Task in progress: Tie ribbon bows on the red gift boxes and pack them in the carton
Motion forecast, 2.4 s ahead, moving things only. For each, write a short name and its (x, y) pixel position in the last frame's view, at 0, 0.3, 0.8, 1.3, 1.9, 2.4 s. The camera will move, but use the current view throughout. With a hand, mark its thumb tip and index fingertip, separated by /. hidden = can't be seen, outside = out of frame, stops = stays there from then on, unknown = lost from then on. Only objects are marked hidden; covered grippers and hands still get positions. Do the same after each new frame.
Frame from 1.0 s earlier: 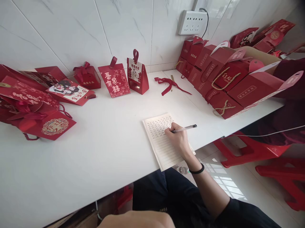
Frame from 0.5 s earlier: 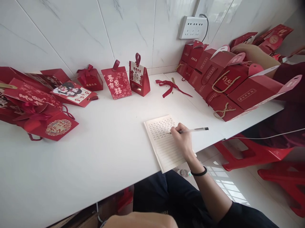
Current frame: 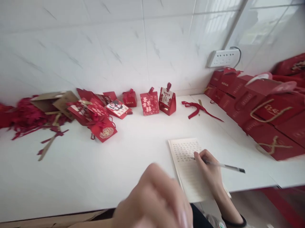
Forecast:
red gift box with ribbon bow and gold emblem: (103, 129) (103, 129) (103, 129) (111, 130) (157, 159) (158, 161)
clear pen with black cap: (218, 165) (217, 165) (214, 167) (215, 167) (199, 173) (196, 173)
left hand: outside/(149, 227) (183, 160)/(188, 181) (95, 120)/(92, 114) (104, 120)/(102, 124) (152, 151)/(144, 140) (152, 153)/(152, 143)
right hand: (196, 151)/(202, 163) (193, 153)/(196, 162) (192, 157)/(195, 166) (192, 157)/(194, 166) (184, 154)/(182, 156) (177, 156)/(179, 157)

